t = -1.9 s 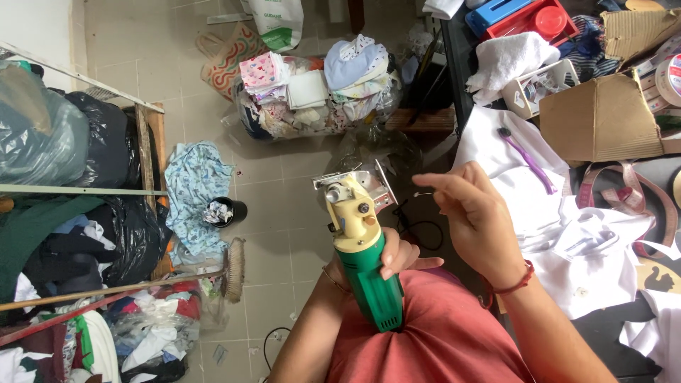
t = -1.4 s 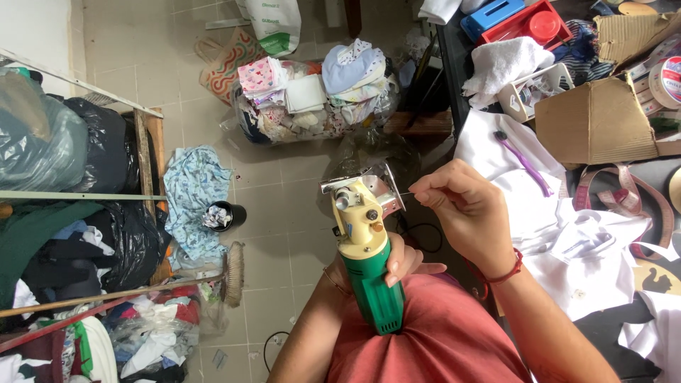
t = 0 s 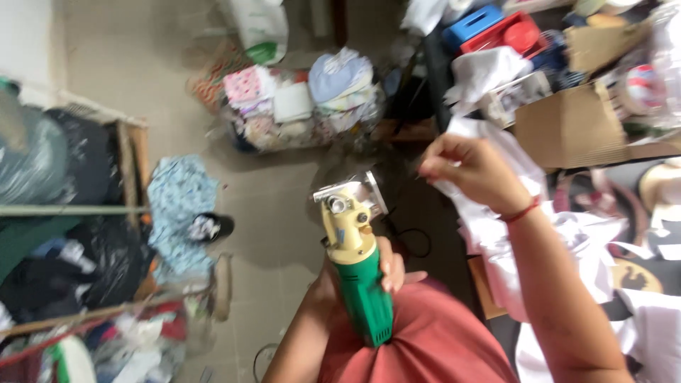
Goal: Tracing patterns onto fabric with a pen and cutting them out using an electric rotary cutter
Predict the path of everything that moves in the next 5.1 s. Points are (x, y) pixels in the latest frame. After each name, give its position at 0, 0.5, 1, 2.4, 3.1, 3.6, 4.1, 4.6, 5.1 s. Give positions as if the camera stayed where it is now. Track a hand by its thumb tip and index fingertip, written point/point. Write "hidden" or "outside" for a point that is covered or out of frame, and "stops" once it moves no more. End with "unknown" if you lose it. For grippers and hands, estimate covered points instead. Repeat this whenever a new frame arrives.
green electric rotary cutter: (355, 261) (383, 243) (371, 246) (374, 255) (380, 257) (394, 257) (403, 259) (403, 260) (407, 262)
left hand: (322, 271)/(385, 276) (407, 287)/(400, 233) (404, 277)/(377, 228) (407, 274)/(396, 246) (412, 303)/(382, 246) (417, 309)/(398, 265) (425, 306)/(398, 263) (426, 309)/(402, 258) (429, 314)/(412, 256)
right hand: (423, 163)/(424, 163) (553, 54)/(561, 48) (554, 64)/(561, 55) (396, 261)/(393, 225) (403, 265)/(399, 229) (482, 215)/(452, 180) (472, 225)/(452, 187) (478, 215)/(454, 187) (489, 221)/(463, 193)

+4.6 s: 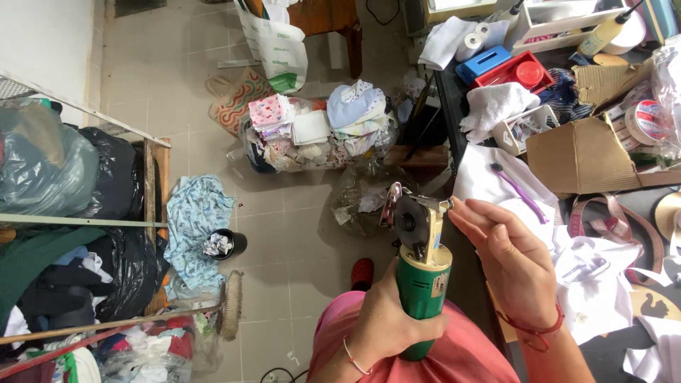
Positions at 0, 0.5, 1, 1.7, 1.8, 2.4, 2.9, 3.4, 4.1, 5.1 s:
green electric rotary cutter: (421, 271) (425, 274) (539, 376) outside outside outside outside outside outside outside
small white fabric scrap: hidden hidden hidden hidden hidden hidden hidden hidden outside (381, 217)
left hand: (445, 317)/(421, 270) (448, 323)/(430, 268) outside/(526, 370) outside outside outside outside outside outside (370, 217)/(382, 224)
right hand: (495, 228)/(472, 202) (505, 233)/(480, 208) outside/(507, 339) outside outside outside outside outside outside outside

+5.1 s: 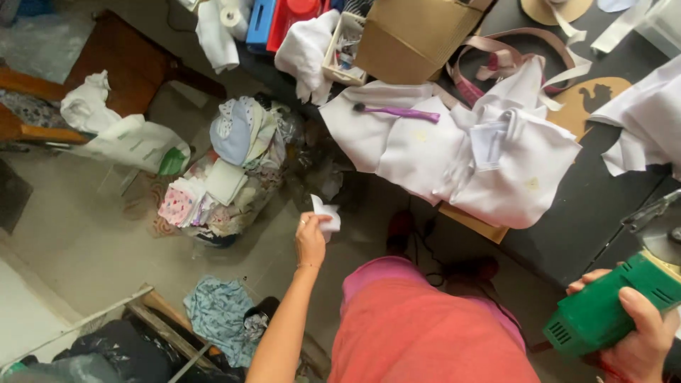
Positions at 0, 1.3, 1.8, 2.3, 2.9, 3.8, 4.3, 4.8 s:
green electric rotary cutter: (633, 293) (367, 286) hidden hidden (311, 265) (322, 274) stops
oil bottle with black nozzle: hidden outside outside outside (330, 208) (328, 243) (312, 265) (344, 221)
left hand: (317, 226)/(331, 222) (407, 325)/(384, 266) unknown
right hand: (625, 295)/(600, 279) (396, 169)/(378, 169) outside outside (378, 192)/(377, 163) (366, 217)/(373, 175) (351, 244)/(360, 189) (380, 199)/(379, 162)

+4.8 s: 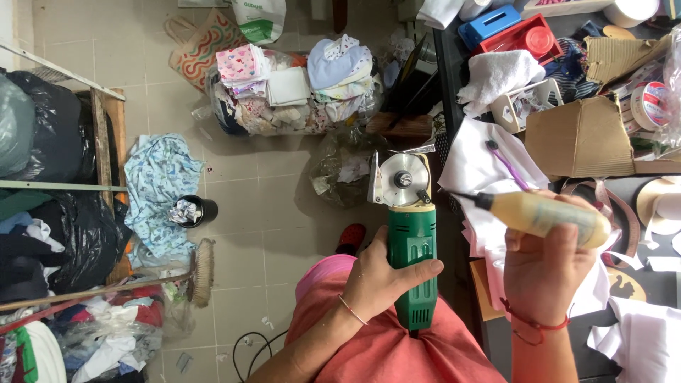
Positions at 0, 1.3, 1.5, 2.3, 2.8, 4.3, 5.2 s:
green electric rotary cutter: (411, 232) hidden hidden outside outside outside outside
oil bottle with black nozzle: (546, 217) outside outside hidden hidden hidden hidden
right hand: (562, 226)/(563, 203) (590, 32)/(643, 6) (575, 208)/(566, 207) outside outside outside outside

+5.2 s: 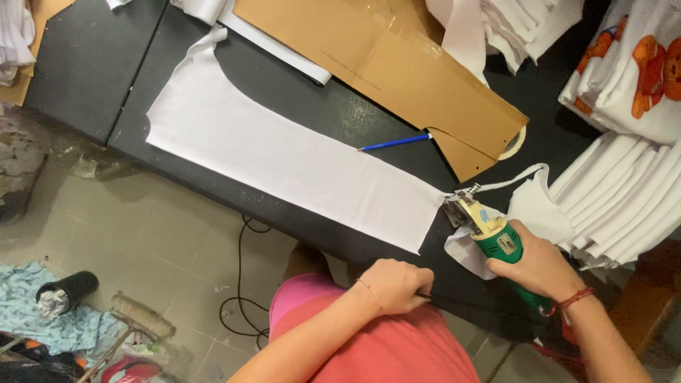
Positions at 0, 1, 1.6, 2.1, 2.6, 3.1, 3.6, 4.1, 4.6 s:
green electric rotary cutter: (496, 239) (446, 185) (391, 155) (345, 131) (304, 113) (264, 98) (253, 75) (233, 74) (223, 87)
left hand: (424, 294)/(419, 290) (393, 266)/(389, 263) (351, 252)/(347, 252) (323, 243)/(319, 244) (300, 243)/(298, 244) (283, 242)/(280, 243) (288, 218)/(289, 218) (281, 209)/(294, 194) (268, 220)/(280, 206)
right hand: (490, 265)/(500, 238) (446, 212)/(450, 184) (389, 182)/(397, 152) (345, 159)/(355, 132) (305, 139)/(318, 114) (264, 124)/(279, 98) (264, 101)/(258, 65) (252, 95)/(249, 70) (237, 111)/(240, 88)

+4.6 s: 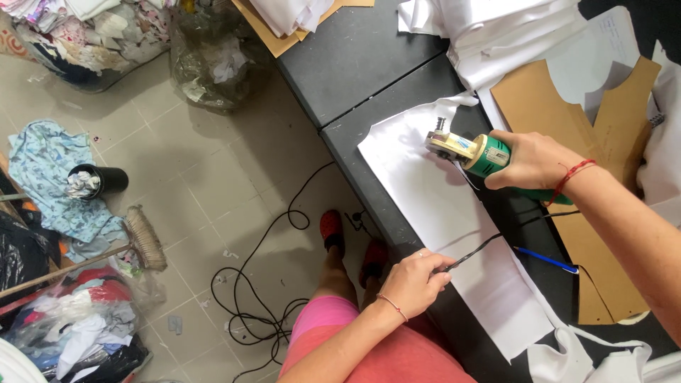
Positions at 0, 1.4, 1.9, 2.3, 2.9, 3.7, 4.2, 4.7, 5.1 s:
green electric rotary cutter: (482, 155) (445, 126) outside outside outside (563, 371) (548, 340) (538, 324) (588, 374)
narrow white fabric strip: hidden hidden hidden hidden hidden hidden hidden (511, 343) (491, 362)
left hand: (445, 276)/(454, 267) (416, 280)/(421, 270) (404, 317)/(398, 322) outside (512, 382)/(531, 380) outside/(528, 379) outside (506, 376)/(523, 372) outside/(469, 379)
right hand: (490, 183)/(489, 161) (426, 154)/(451, 126) outside outside outside outside/(559, 357) (539, 368)/(545, 331) (549, 358)/(544, 323) outside/(556, 344)

